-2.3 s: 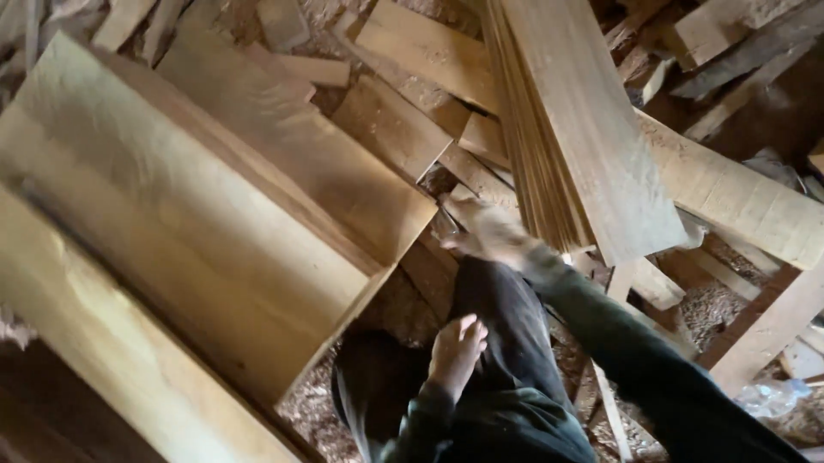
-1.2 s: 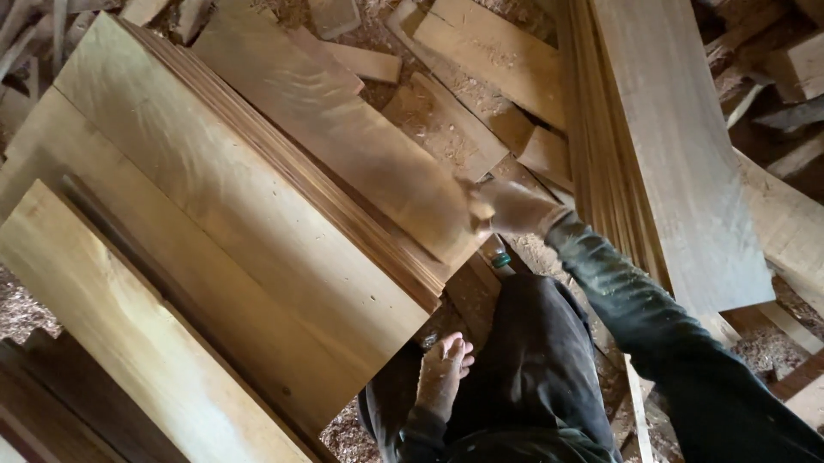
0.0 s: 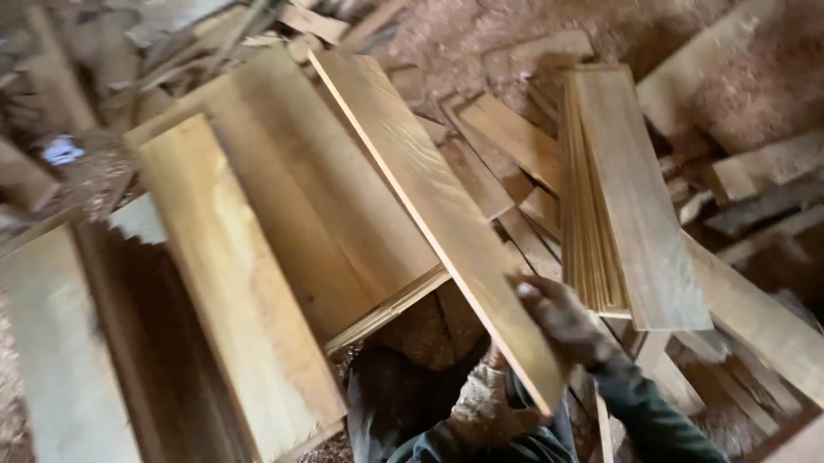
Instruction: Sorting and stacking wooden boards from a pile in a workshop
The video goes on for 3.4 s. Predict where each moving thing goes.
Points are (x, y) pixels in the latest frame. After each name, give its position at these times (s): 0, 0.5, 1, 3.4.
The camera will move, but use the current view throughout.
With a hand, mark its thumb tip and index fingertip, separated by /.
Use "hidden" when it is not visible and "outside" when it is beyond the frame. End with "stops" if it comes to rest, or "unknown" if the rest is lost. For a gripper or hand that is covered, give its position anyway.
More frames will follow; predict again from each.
golden board with wavy grain: (431, 206) (297, 193) (276, 194) (233, 269)
plain tan board: hidden (412, 224) (412, 224) (416, 163)
left hand: (545, 420)/(504, 328) (378, 306)/(310, 274) (358, 311)/(329, 296) unknown
right hand: (519, 289)/(507, 280) (364, 296)/(348, 276) (317, 299)/(310, 268) (484, 260)/(490, 237)

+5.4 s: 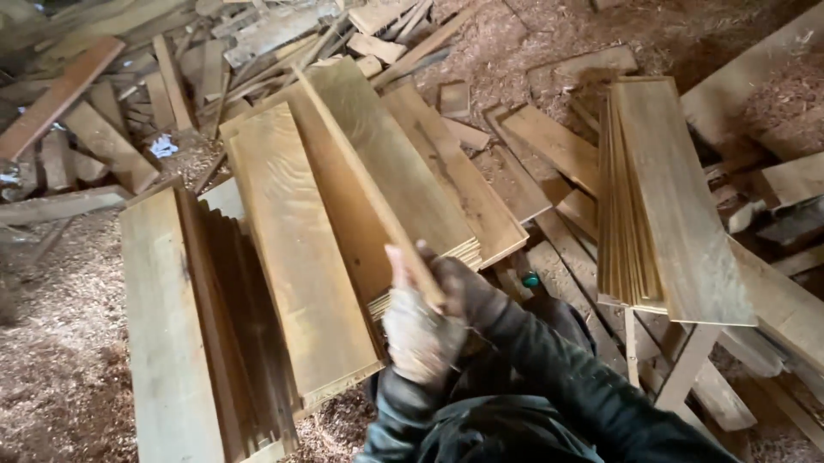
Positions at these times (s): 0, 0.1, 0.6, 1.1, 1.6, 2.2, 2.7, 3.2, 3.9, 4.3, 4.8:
plain tan board: (367, 186) (355, 182) (350, 156) (335, 166) (275, 184) (302, 232) (287, 237) stops
tan board with dark streak: (453, 170) (453, 170) (453, 170) (453, 170) (453, 170) (453, 170) (453, 170) (450, 160) (447, 159) (499, 196) (393, 162)
left hand: (449, 277)/(390, 245) (428, 262)/(366, 226) (419, 227)/(349, 193) (395, 273)/(338, 234) (345, 293)/(266, 238) (337, 357)/(304, 347) (437, 398)/(454, 406) (450, 374)/(455, 386) (449, 345)/(446, 353) (489, 348)/(480, 345) (500, 318)/(458, 269)
right hand: (412, 281)/(397, 258) (380, 242)/(376, 260) (370, 223)/(362, 235) (360, 255)/(349, 261) (310, 284)/(301, 282) (325, 296)/(353, 266) (470, 244)/(473, 241) (516, 244)/(522, 235) (495, 190)/(509, 206) (576, 242)/(565, 235) (456, 235)/(443, 254)

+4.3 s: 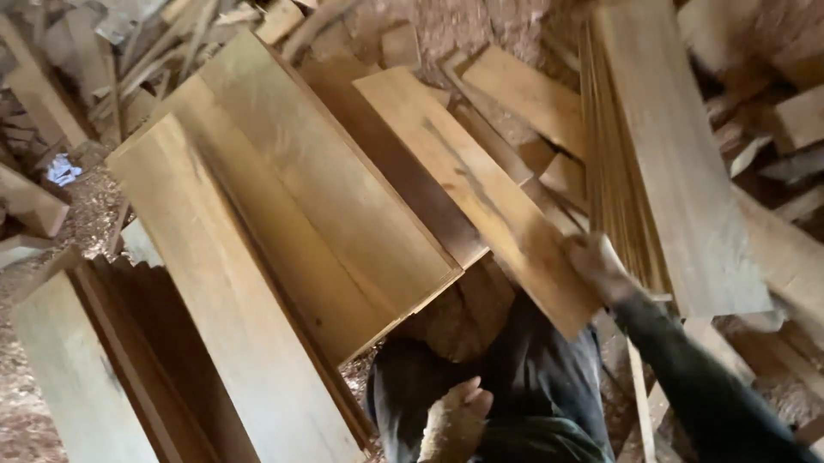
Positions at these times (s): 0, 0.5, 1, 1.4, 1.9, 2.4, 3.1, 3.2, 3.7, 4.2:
tan board with dark streak: (474, 190) (330, 218) (273, 245) (263, 248) (257, 253) (253, 261) (296, 259) (311, 261) (357, 246) (675, 190)
left hand: (487, 393)/(477, 378) (496, 403)/(439, 349) (378, 396)/(309, 362) (368, 397)/(288, 361) (369, 430)/(282, 363) (362, 448)/(277, 370) (419, 416)/(335, 356) (437, 424)/(359, 361) (480, 442)/(436, 399) (515, 412)/(495, 375)
right hand: (570, 240)/(556, 230) (429, 307)/(417, 321) (347, 325)/(323, 350) (340, 346)/(313, 343) (333, 348)/(313, 339) (309, 337)/(300, 362) (360, 340)/(365, 359) (378, 333)/(382, 358) (438, 337)/(425, 332) (733, 297)/(722, 295)

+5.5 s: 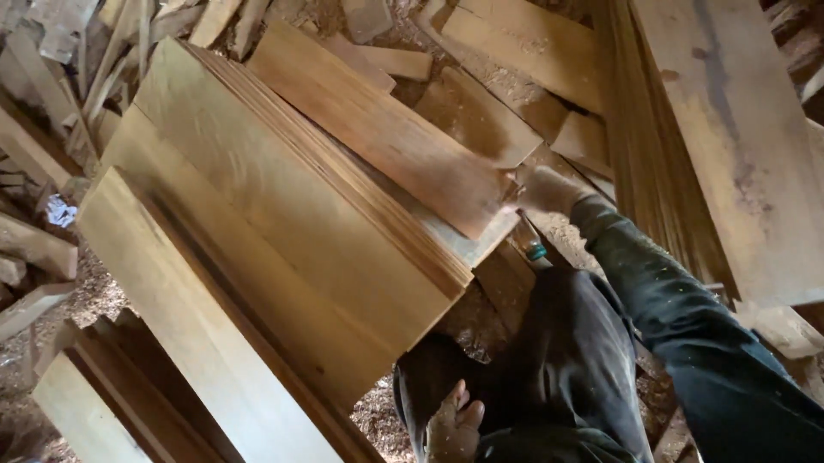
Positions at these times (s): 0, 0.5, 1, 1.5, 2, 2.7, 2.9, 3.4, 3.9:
reddish-orange board: (380, 129) (395, 137) (487, 222) (356, 362) (261, 412) (216, 454) (232, 433) (543, 241) (760, 141)
left hand: (479, 406)/(462, 384) (471, 404)/(454, 383) (507, 426)/(489, 391) outside/(438, 452) outside outside outside outside/(511, 424) (546, 445)/(513, 386)
right hand: (504, 204)/(499, 185) (478, 167)/(494, 177) (605, 273)/(599, 279) (465, 389)/(456, 378) (390, 447)/(386, 428) outside outside (645, 362)/(664, 375) outside

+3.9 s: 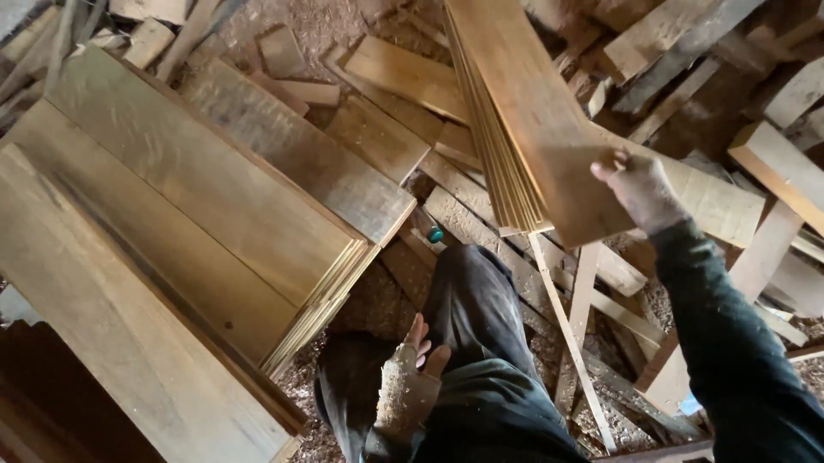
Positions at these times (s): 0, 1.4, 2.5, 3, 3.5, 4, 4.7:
grey mottled board: (303, 148) (288, 140) (371, 163) (200, 228) (163, 246) (150, 252) (157, 249)
left hand: (443, 351)/(416, 318) (394, 371)/(374, 352) (436, 365)/(407, 330) (374, 351)/(288, 339) (304, 371)/(157, 334) (284, 396)/(146, 332) (283, 385)/(111, 350)
right hand: (597, 170)/(594, 169) (390, 213)/(393, 207) (460, 203)/(463, 210) (316, 301)/(301, 301) (229, 287)/(239, 323) (210, 298)/(217, 331) (212, 292)/(222, 332)

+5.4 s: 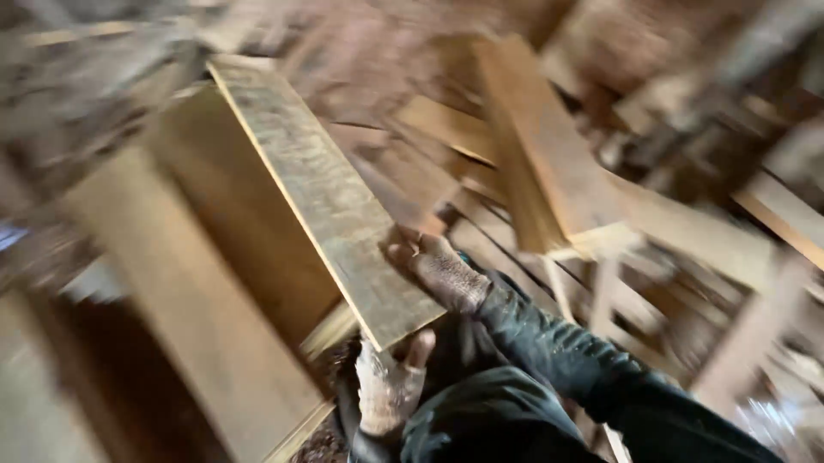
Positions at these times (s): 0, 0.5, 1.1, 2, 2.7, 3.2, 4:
grey mottled board: (328, 199) (557, 158) (549, 137) (541, 139) stops
grey-brown board with reddish end: (393, 190) (393, 190) (393, 190) (335, 89) (351, 121) (209, 165) (62, 261)
left hand: (425, 335)/(373, 307) (456, 362)/(436, 333) (467, 336)/(448, 309) (412, 375)/(396, 363) (424, 363)/(409, 344) (465, 313)/(398, 271) (298, 262)/(225, 235)
right hand: (388, 248)/(389, 246) (635, 218)/(609, 218) (609, 162)/(635, 146) (419, 214)/(415, 201) (440, 197)/(440, 201) (408, 269)/(392, 254) (302, 246)/(289, 264)

